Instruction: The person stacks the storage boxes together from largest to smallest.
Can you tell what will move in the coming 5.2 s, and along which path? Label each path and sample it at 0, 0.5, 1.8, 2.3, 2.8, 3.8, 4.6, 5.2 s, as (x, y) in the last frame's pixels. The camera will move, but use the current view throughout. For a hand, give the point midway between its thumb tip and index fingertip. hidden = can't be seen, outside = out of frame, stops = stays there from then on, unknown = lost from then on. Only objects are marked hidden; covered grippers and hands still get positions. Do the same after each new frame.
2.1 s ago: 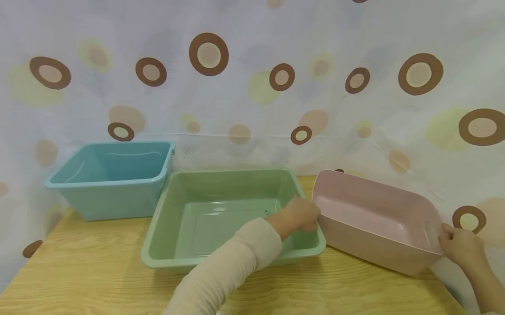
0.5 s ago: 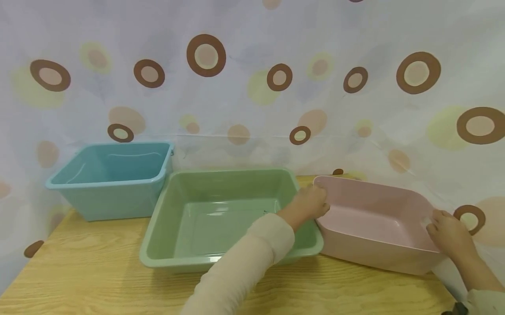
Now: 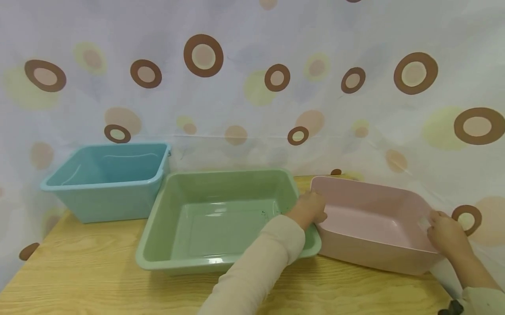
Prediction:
pink plastic basket with handle slots: (376, 225) (376, 225) (381, 219) (387, 200) (378, 189) (339, 183) (306, 180) (279, 179)
left hand: (325, 207) (319, 204) (320, 197) (319, 180) (312, 167) (279, 154) (249, 154) (223, 153)
right hand: (430, 220) (433, 224) (451, 211) unknown

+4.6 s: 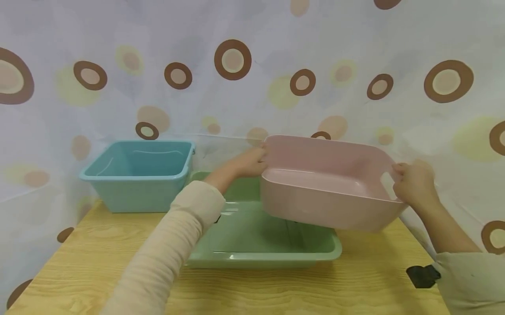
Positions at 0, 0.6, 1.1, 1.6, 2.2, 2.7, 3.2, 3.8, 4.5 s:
pink plastic basket with handle slots: (330, 184) (303, 181) (283, 183) (267, 193) (260, 201) (256, 207) (252, 211) stops
left hand: (273, 156) (248, 154) (228, 155) (215, 165) (209, 177) (206, 184) (204, 191) unknown
right hand: (398, 175) (372, 170) (350, 169) (333, 176) (324, 184) (318, 190) (312, 198) stops

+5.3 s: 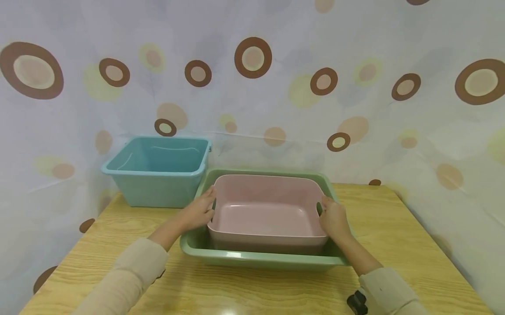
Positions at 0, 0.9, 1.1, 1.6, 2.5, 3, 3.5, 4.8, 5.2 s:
left hand: (222, 197) (219, 195) (210, 191) (175, 176) (152, 167) (147, 168) (149, 170) stops
right hand: (330, 209) (326, 195) (321, 192) (301, 181) (256, 173) (238, 176) (228, 179) (218, 184) (214, 183)

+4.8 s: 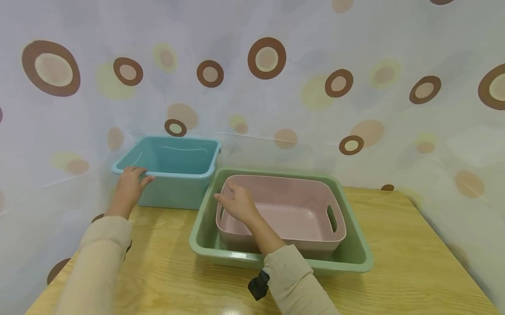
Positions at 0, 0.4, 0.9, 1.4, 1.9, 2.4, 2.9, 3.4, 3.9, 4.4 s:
blue plastic storage box: (169, 171) (169, 171) (169, 171) (166, 177) (164, 179) (163, 179) (161, 183) (159, 186) (157, 187) (154, 191)
left hand: (160, 174) (159, 175) (158, 176) (155, 179) (153, 181) (151, 184) (147, 187) (146, 190) (143, 193) (140, 196)
right hand: (229, 186) (225, 185) (223, 185) (216, 183) (205, 184) (202, 188) (200, 193) (200, 195) (198, 198) (196, 201)

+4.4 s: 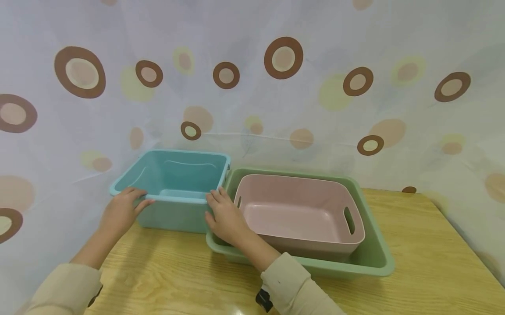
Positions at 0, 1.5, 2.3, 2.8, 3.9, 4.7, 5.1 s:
left hand: (160, 196) (155, 202) (148, 200) (139, 200) (142, 200) (148, 200) (148, 201)
right hand: (214, 201) (211, 206) (206, 203) (205, 205) (204, 204) (197, 205) (198, 203)

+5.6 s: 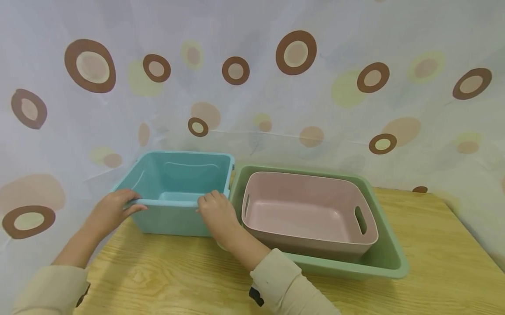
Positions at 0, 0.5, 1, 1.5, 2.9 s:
blue plastic storage box: (175, 193) (175, 194) (174, 192) (173, 178) (207, 143)
left hand: (156, 205) (151, 206) (150, 204) (147, 190) (178, 149)
right hand: (208, 204) (215, 203) (216, 201) (219, 187) (256, 154)

